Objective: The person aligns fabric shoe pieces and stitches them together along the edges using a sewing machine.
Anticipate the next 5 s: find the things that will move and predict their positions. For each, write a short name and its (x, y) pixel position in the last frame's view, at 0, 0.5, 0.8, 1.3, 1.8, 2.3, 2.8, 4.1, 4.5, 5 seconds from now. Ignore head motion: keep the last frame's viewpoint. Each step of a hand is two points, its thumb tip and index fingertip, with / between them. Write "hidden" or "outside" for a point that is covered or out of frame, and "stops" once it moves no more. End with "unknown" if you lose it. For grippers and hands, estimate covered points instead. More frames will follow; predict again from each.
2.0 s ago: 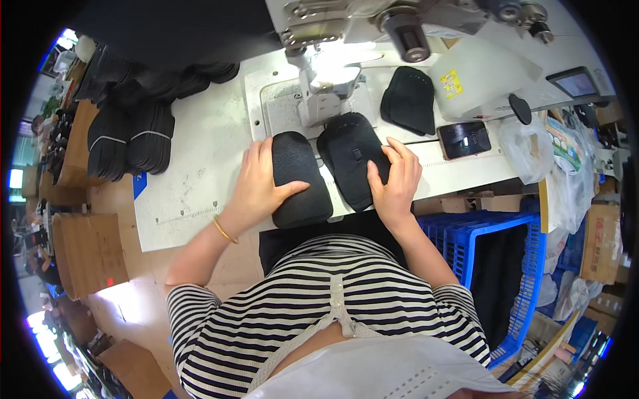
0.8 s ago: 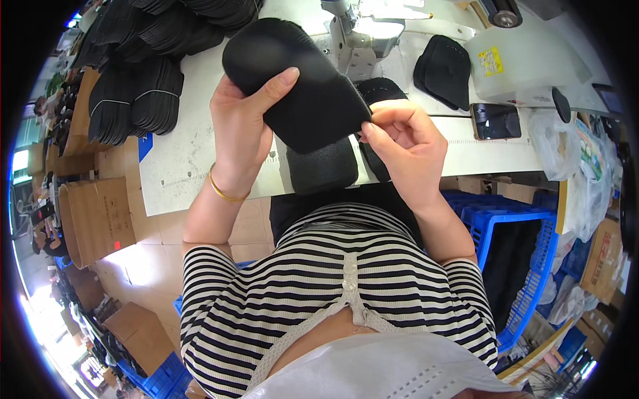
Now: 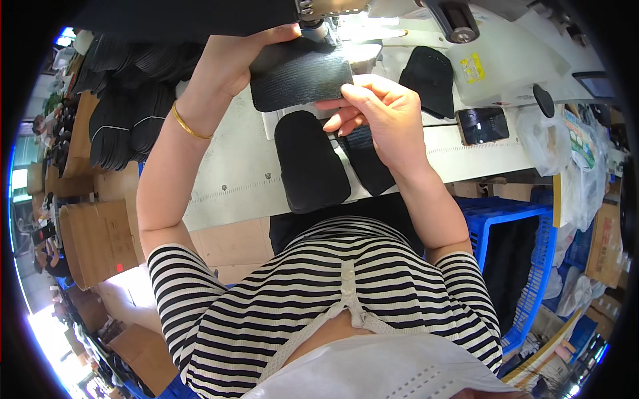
black fabric shoe piece: (302, 72) (308, 77) (307, 63) (308, 53) (281, 31) (279, 32) (279, 34) (276, 72) (293, 85) (293, 82)
left hand: (267, 36)/(274, 33) (310, 91)/(313, 60) (308, 98)/(318, 80) (295, 96)/(315, 74) (300, 77)/(310, 61) (310, 66)/(317, 57) (306, 67)/(314, 54) (315, 100)/(329, 73) (310, 135)/(324, 119) (319, 130)/(332, 117)
right hand: (349, 85)/(335, 94) (339, 90)/(325, 87) (332, 119)/(309, 88) (322, 122)/(304, 77) (320, 101)/(302, 57) (323, 101)/(306, 62) (329, 103)/(310, 63) (342, 106)/(330, 78) (341, 123)/(329, 123) (348, 118)/(337, 122)

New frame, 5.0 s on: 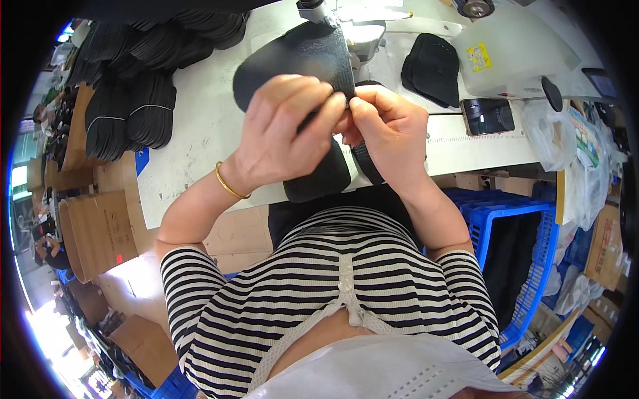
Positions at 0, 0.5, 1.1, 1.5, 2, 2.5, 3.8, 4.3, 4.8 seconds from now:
black fabric shoe piece: (296, 62) (274, 38) (240, 34) (236, 43) (274, 23) (287, 43) (280, 29) (303, 23) hidden
black fabric shoe piece: (318, 178) (318, 178) (318, 178) (318, 178) (318, 178) (318, 178) (318, 178) (318, 178) (290, 162)
left hand: (321, 112)/(336, 98) (308, 77)/(324, 62) (305, 48)/(322, 33) (310, 51)/(325, 35) (294, 60)/(315, 36) (287, 89)/(325, 62) (316, 70)/(333, 47) outside (323, 138)/(296, 98)
right hand: (352, 100)/(341, 105) (351, 65)/(335, 81) (352, 68)/(332, 75) (348, 74)/(329, 83) (343, 82)/(326, 91) (313, 96)/(304, 104) (335, 71)/(319, 79) (378, 137)/(399, 101) (389, 128)/(410, 106)

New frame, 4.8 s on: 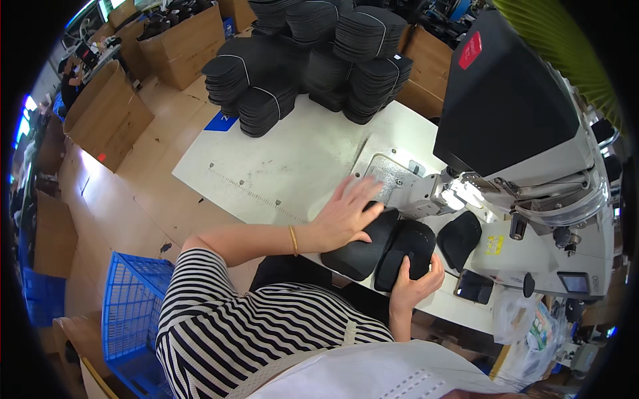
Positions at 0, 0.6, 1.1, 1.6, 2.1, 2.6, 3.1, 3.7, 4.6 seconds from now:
black fabric shoe piece: (361, 244) (407, 218) (423, 225) (431, 213) (443, 202) (458, 216) (462, 209) (466, 203) (464, 193)
left hand: (369, 240)/(377, 203) (395, 211)/(399, 198) (391, 203)/(391, 186) (401, 189)/(400, 173) (404, 145)/(412, 147) (419, 208)/(432, 188) (400, 209)/(423, 207) (403, 202)/(425, 198) (418, 198)/(435, 192)
right hand: (408, 261)/(433, 256) (423, 236)/(415, 222) (405, 256)/(407, 251) (409, 244)/(401, 235) (434, 215)/(421, 214) (428, 215)/(419, 205) (410, 228)/(410, 198) (411, 219)/(419, 188) (413, 213)/(422, 180)

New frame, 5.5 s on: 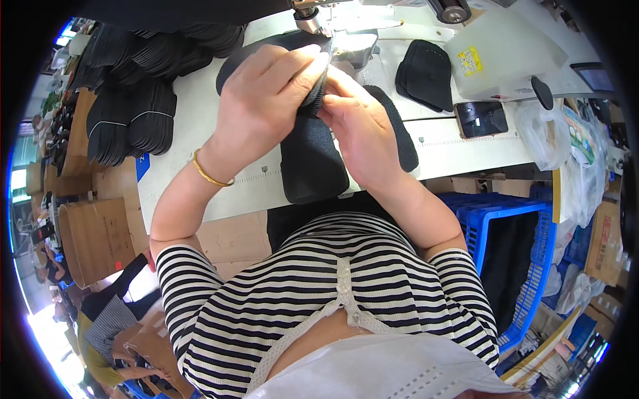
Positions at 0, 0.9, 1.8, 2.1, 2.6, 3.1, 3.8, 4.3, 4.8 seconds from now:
black fabric shoe piece: (275, 50) (288, 77) (249, 45) (237, 41) (232, 50) (290, 45) (290, 63) (285, 38) (290, 44)
left hand: (299, 87)/(321, 62) (321, 128)/(337, 113) (305, 72)/(315, 57) (306, 56)/(316, 43) (306, 59)/(317, 43) (261, 57)/(286, 30) (301, 119)/(326, 90) (319, 86)/(334, 57) (346, 102)/(339, 61)
right hand: (329, 101)/(305, 68) (347, 114)/(334, 120) (344, 62)/(325, 74) (346, 72)/(328, 82) (341, 83)/(323, 93) (324, 84)/(314, 88) (326, 103)/(313, 102) (337, 80)/(321, 86) (352, 76)/(335, 70)

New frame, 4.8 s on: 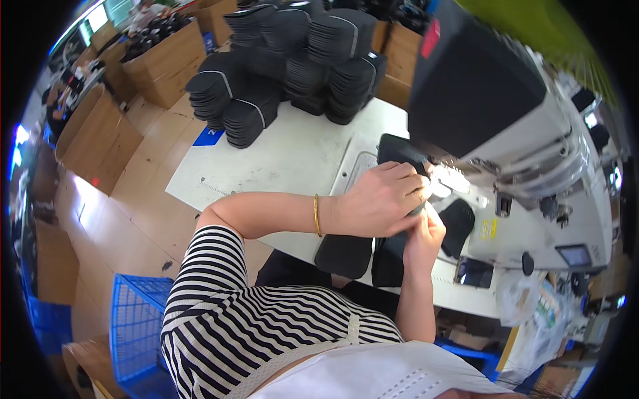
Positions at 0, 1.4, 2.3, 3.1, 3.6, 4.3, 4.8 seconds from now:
black fabric shoe piece: (344, 254) (339, 198) (358, 202) (366, 200) (375, 195) (398, 180) (404, 175)
left hand: (412, 219)/(427, 194) (351, 190)/(353, 180) (364, 203)/(367, 190) (374, 200)/(375, 186) (372, 178)/(374, 168) (405, 154)/(399, 139) (410, 142)/(409, 133)
right hand: (420, 204)/(411, 193) (445, 245)/(461, 234) (388, 226)/(386, 223) (397, 242)/(392, 237) (394, 241)/(399, 236) (414, 213)/(404, 211) (422, 203)/(411, 202)

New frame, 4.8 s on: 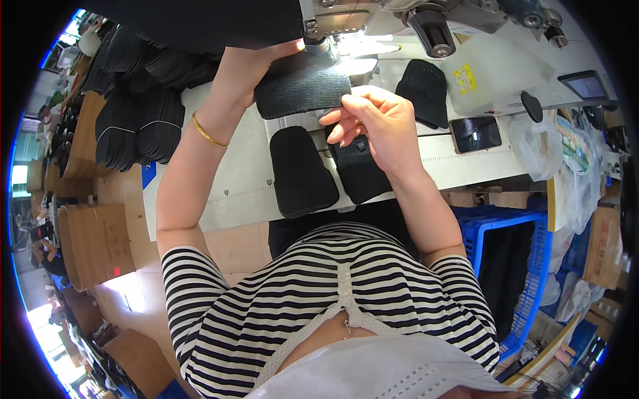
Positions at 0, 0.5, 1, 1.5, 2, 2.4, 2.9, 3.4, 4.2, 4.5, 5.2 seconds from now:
black fabric shoe piece: (303, 82) (312, 91) (315, 74) (304, 63) (295, 57) (290, 55) (304, 69) (280, 78) (292, 96) (298, 95) (266, 70)
left hand: (296, 41)/(293, 33) (319, 99)/(318, 71) (316, 103)/(328, 86) (311, 86)/(319, 69) (313, 75)/(315, 63) (314, 72)/(317, 62) (295, 81)/(310, 57) (307, 108)/(323, 86) (317, 140)/(333, 126) (326, 141)/(337, 128) (311, 93)/(325, 83)
right hand: (349, 96)/(336, 104) (345, 99)/(334, 105) (320, 138)/(309, 95) (312, 118)/(301, 73) (319, 106)/(302, 70) (319, 108)/(303, 72) (335, 100)/(315, 74) (338, 107)/(318, 80) (345, 131)/(330, 137) (344, 130)/(334, 138) (344, 85)/(329, 101)

